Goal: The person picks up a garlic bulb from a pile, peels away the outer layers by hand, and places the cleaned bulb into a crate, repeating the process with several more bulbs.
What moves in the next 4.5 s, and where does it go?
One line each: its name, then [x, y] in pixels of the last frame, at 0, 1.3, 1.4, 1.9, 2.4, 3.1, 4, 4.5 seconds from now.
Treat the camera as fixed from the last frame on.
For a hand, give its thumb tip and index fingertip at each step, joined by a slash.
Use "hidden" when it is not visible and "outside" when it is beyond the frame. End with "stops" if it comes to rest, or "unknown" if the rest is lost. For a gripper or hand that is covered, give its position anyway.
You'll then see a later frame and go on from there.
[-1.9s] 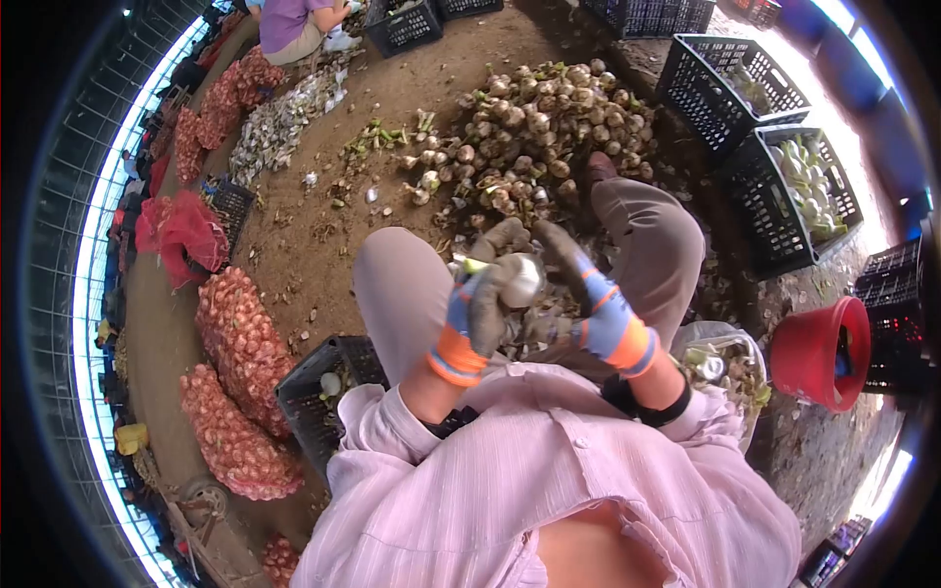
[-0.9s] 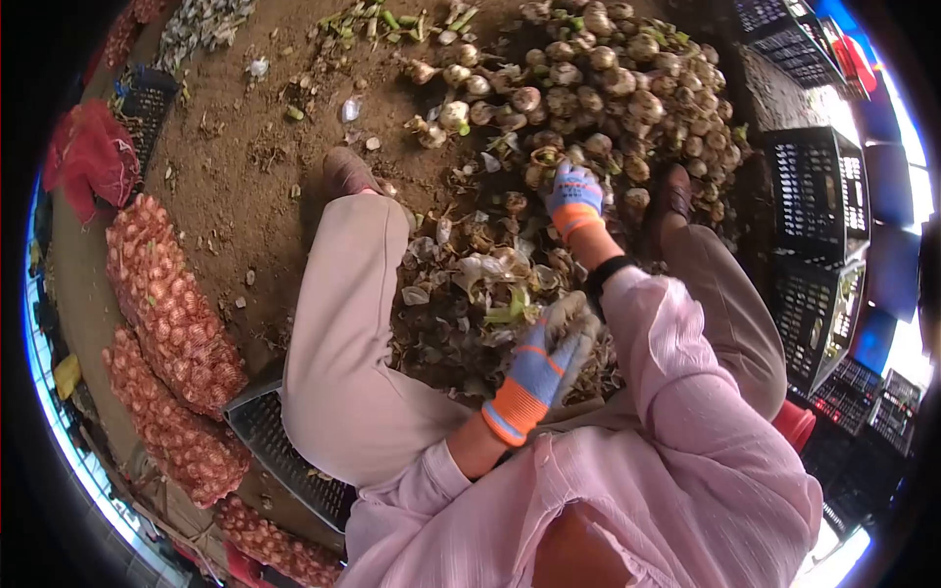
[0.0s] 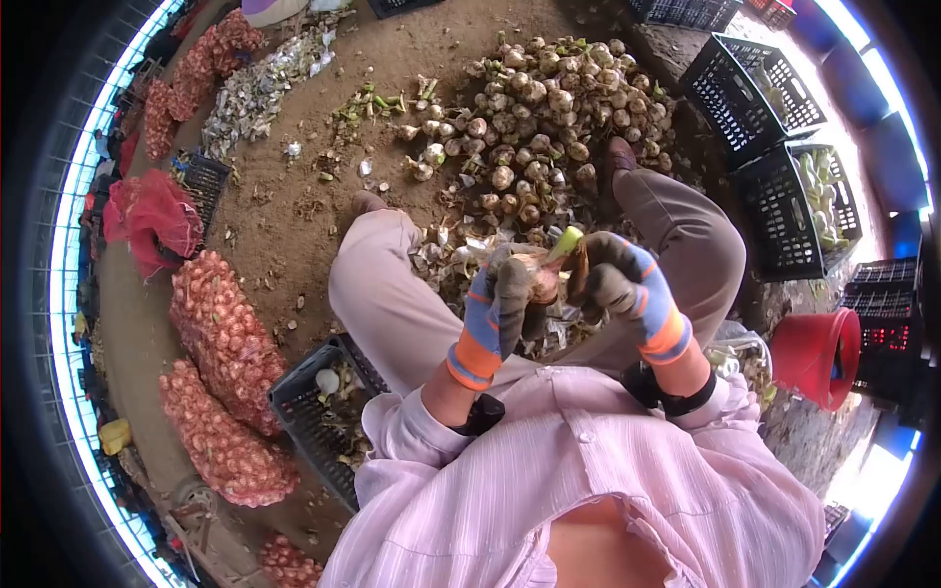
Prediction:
garlic bulb: [540, 282] [511, 284] [486, 288] [490, 347] [489, 349] [469, 330] [491, 319] [506, 343]
left hand: [519, 267]/[539, 261] [483, 268]/[523, 259] [436, 244]/[505, 252] [475, 327]/[516, 277] [461, 326]/[520, 275] [432, 322]/[476, 298] [528, 340]/[478, 261] [539, 362]/[508, 279]
right hand: [598, 273]/[575, 255] [550, 294]/[549, 285] [560, 309]/[554, 300] [507, 335]/[504, 325] [511, 320]/[503, 322] [530, 280]/[529, 269] [523, 304]/[516, 286] [528, 330]/[518, 312]

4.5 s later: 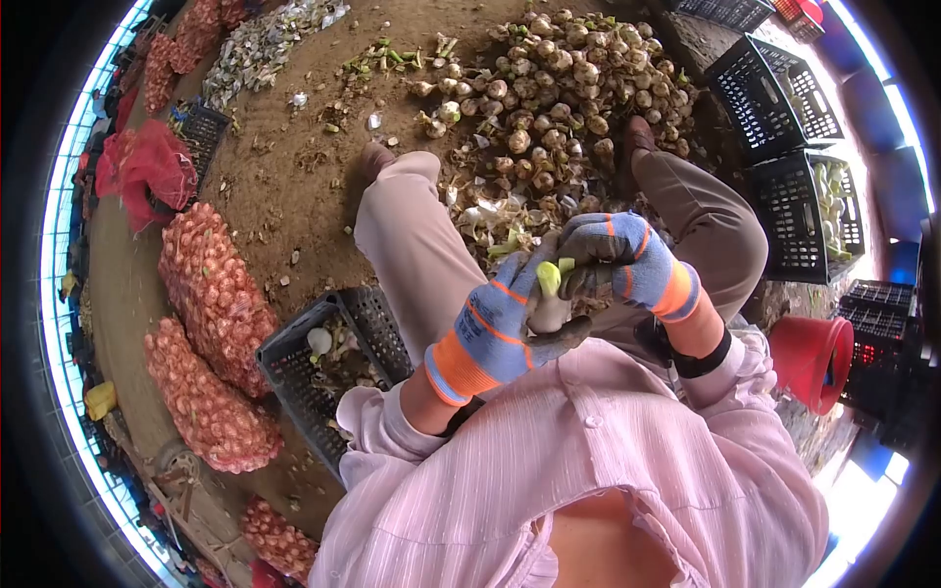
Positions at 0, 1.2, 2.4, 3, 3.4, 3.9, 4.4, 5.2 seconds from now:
garlic bulb: [547, 306] [523, 262] [572, 246] [618, 207] [671, 190] [655, 182] [573, 205] hidden
left hand: [575, 329]/[555, 236] [511, 236]/[520, 220] [585, 229]/[571, 198] [592, 147]/[618, 181] [648, 136]/[663, 174] [608, 114]/[666, 139] [580, 165]/[567, 134] [597, 184]/[604, 172]
right hand: [573, 293]/[564, 272] [559, 263]/[564, 251] [592, 288]/[588, 244] [648, 218]/[638, 211] [711, 193]/[686, 182] [667, 238]/[665, 216] [635, 264]/[626, 241] [704, 74]/[706, 65]

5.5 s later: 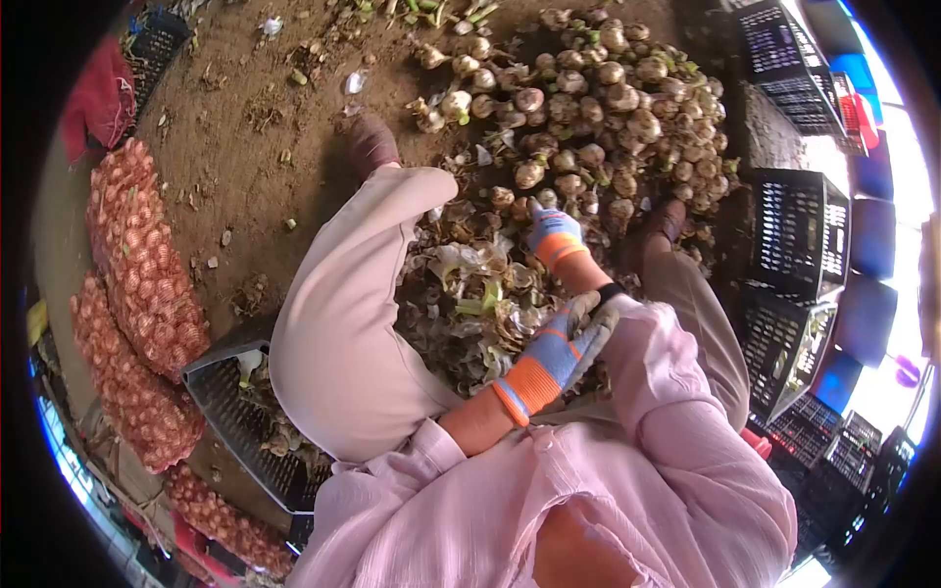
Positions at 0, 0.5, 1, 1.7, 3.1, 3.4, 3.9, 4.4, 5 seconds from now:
garlic bulb: [545, 201] [619, 359] [628, 527] [624, 527] [581, 528] [586, 553] [592, 556] [601, 545] [591, 533]
left hand: [588, 313]/[597, 293] [630, 386]/[646, 318] [641, 543]/[644, 502] [624, 530]/[624, 508] [589, 540]/[602, 486] [588, 566]/[608, 503] [594, 572]/[613, 512] [604, 551]/[616, 508] [589, 536]/[635, 469]
right hand: [534, 227]/[536, 210] [651, 343]/[638, 327] [652, 526]/[653, 510] [652, 530]/[650, 519] [603, 552]/[618, 532] [620, 563]/[611, 535] [641, 539]/[631, 523] [610, 555]/[614, 538] [620, 539]/[635, 515]

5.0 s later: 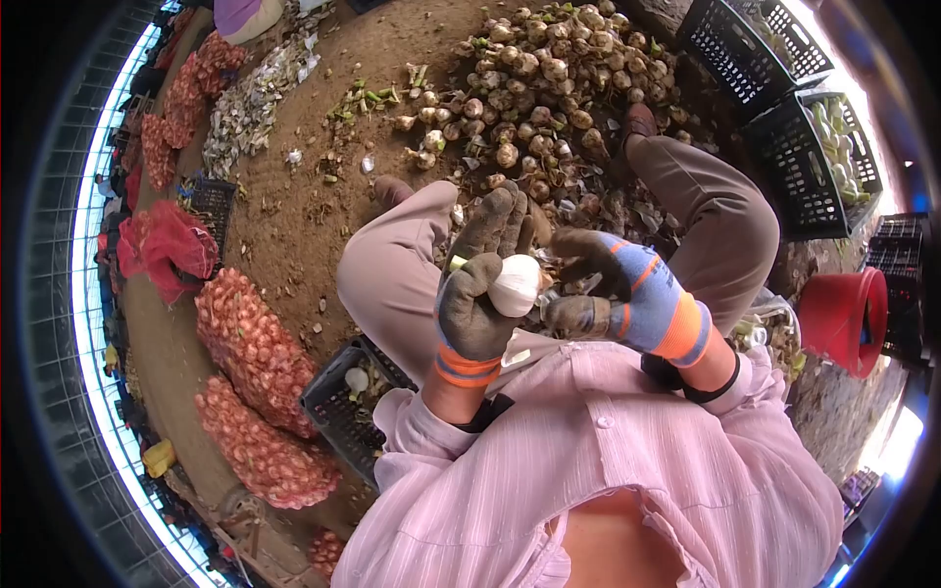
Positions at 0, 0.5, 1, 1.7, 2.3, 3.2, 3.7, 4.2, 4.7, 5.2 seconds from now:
garlic bulb: [516, 285] [545, 228] hidden hidden hidden hidden hidden hidden hidden hidden
garlic bulb: hidden hidden hidden hidden hidden [537, 308] [528, 318] [533, 280] [535, 278] [524, 298]
left hand: [481, 261]/[493, 195] [517, 192]/[530, 173] [528, 184]/[535, 169] [516, 190]/[516, 178] [530, 191]/[532, 180] [575, 321]/[523, 256] [551, 319]/[529, 263] [569, 302]/[510, 247] [519, 280]/[550, 255] [481, 267]/[541, 253]
right hand: [562, 292]/[562, 259] [556, 266]/[559, 177] [646, 59]/[644, 55] [523, 184]/[520, 168] [535, 185]/[534, 176] [569, 291]/[559, 269] [575, 308]/[553, 285] [576, 279]/[568, 261] [584, 290]/[576, 267] [583, 295]/[559, 286]

